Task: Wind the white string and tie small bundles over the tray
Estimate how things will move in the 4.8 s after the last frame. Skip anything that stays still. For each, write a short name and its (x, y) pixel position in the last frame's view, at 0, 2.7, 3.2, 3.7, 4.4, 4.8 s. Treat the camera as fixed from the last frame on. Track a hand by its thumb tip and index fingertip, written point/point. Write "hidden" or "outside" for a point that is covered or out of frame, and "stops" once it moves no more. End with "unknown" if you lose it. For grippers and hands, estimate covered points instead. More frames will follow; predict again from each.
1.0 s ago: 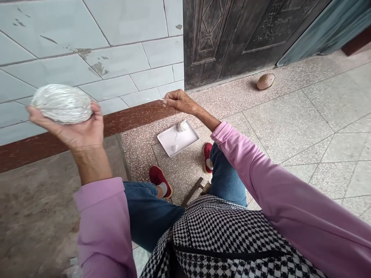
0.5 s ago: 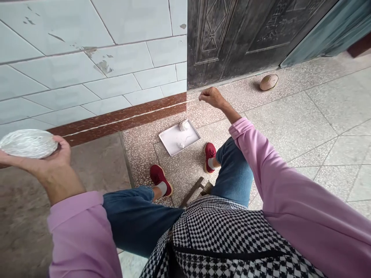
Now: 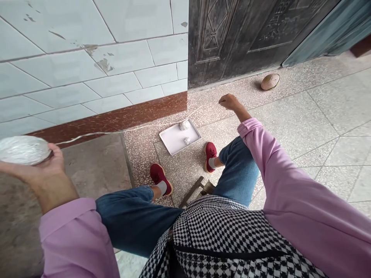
large ball of white string: hidden hidden (156, 114) (157, 111) (134, 102) (150, 112)
small white string bundle: (187, 141) hidden (195, 135) stops
right hand: (221, 102)/(217, 103) (134, 124)/(149, 126) (154, 91)/(160, 100) (156, 93)/(160, 101) (150, 116)/(155, 123) (147, 91)/(159, 103)

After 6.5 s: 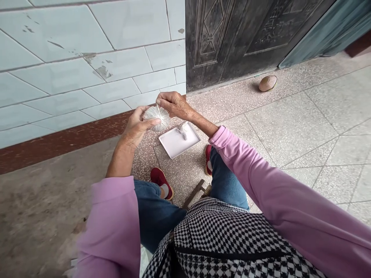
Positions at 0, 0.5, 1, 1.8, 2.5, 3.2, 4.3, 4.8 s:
large ball of white string: (156, 118) (158, 116) (157, 116) (135, 106) (147, 111) (160, 116) (160, 120) (124, 106)
left hand: (161, 120)/(150, 109) (160, 117)/(157, 111) (161, 117)/(155, 108) (139, 101)/(125, 101) unknown
right hand: (154, 98)/(160, 107) (154, 96)/(159, 104) (151, 93)/(161, 101) (150, 121)/(153, 128) (147, 101)/(160, 110) (162, 91)/(170, 100) (155, 92)/(169, 101) (143, 128)/(151, 134)

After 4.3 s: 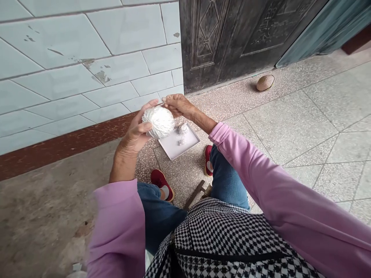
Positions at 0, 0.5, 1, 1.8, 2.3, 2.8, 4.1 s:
large ball of white string: (158, 122) (123, 109) (151, 116) (139, 108) (144, 110) (142, 113) (160, 125)
left hand: (153, 122)/(156, 107) (126, 101)/(112, 103) (151, 110)/(146, 110) (120, 103)/(136, 100) (128, 100)/(143, 103) (129, 105)/(140, 106) (165, 127)/(161, 116)
right hand: (154, 94)/(168, 103) (142, 131)/(151, 136) (146, 101)/(159, 110) (146, 107)/(151, 112) (143, 120)/(149, 114) (146, 118)/(152, 117) (147, 107)/(161, 110)

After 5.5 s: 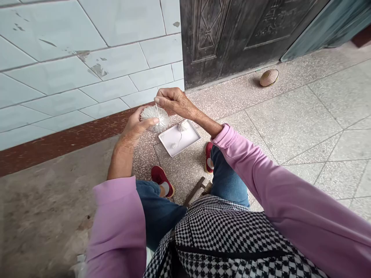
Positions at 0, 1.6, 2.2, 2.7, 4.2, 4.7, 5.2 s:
large ball of white string: (155, 119) (155, 120) (143, 107) (138, 109) (79, 99) (64, 116) (49, 134)
small white string bundle: (174, 145) (189, 141) (176, 130) (175, 135) (176, 137) (206, 121) (227, 110)
left hand: (161, 119)/(155, 111) (162, 122)/(154, 111) (132, 105)/(141, 98) (148, 105)/(132, 101) (1, 110)/(87, 86) unknown
right hand: (144, 98)/(162, 106) (143, 100)/(162, 109) (148, 98)/(159, 104) (140, 117)/(155, 123) (167, 135)/(165, 138) unknown

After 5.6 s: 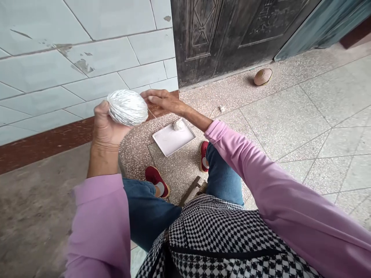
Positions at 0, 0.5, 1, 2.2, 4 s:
large ball of white string: (128, 107) (21, 125) (33, 131) (32, 128) (141, 111)
small white string bundle: (221, 109) (221, 109) (221, 109) (187, 142) hidden
left hand: (88, 95)/(121, 95) (1, 86)/(68, 86) (3, 126)/(45, 120) (13, 103)/(26, 112) (125, 100)/(133, 105)
right hand: (141, 98)/(143, 101) (183, 97)/(185, 103) (212, 94)/(210, 100) (208, 90)/(207, 95) unknown

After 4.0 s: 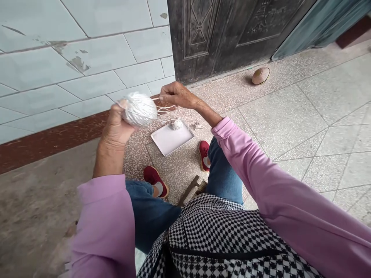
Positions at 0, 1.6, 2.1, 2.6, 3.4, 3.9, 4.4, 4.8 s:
large ball of white string: (139, 110) (97, 128) (115, 118) (130, 109) (122, 108) (116, 107) (94, 104) (41, 125)
small white string bundle: hidden (188, 133) (197, 130) (208, 126) (194, 116) (194, 122) (209, 113) (218, 107)
left hand: (122, 98)/(131, 103) (63, 118)/(94, 106) unknown

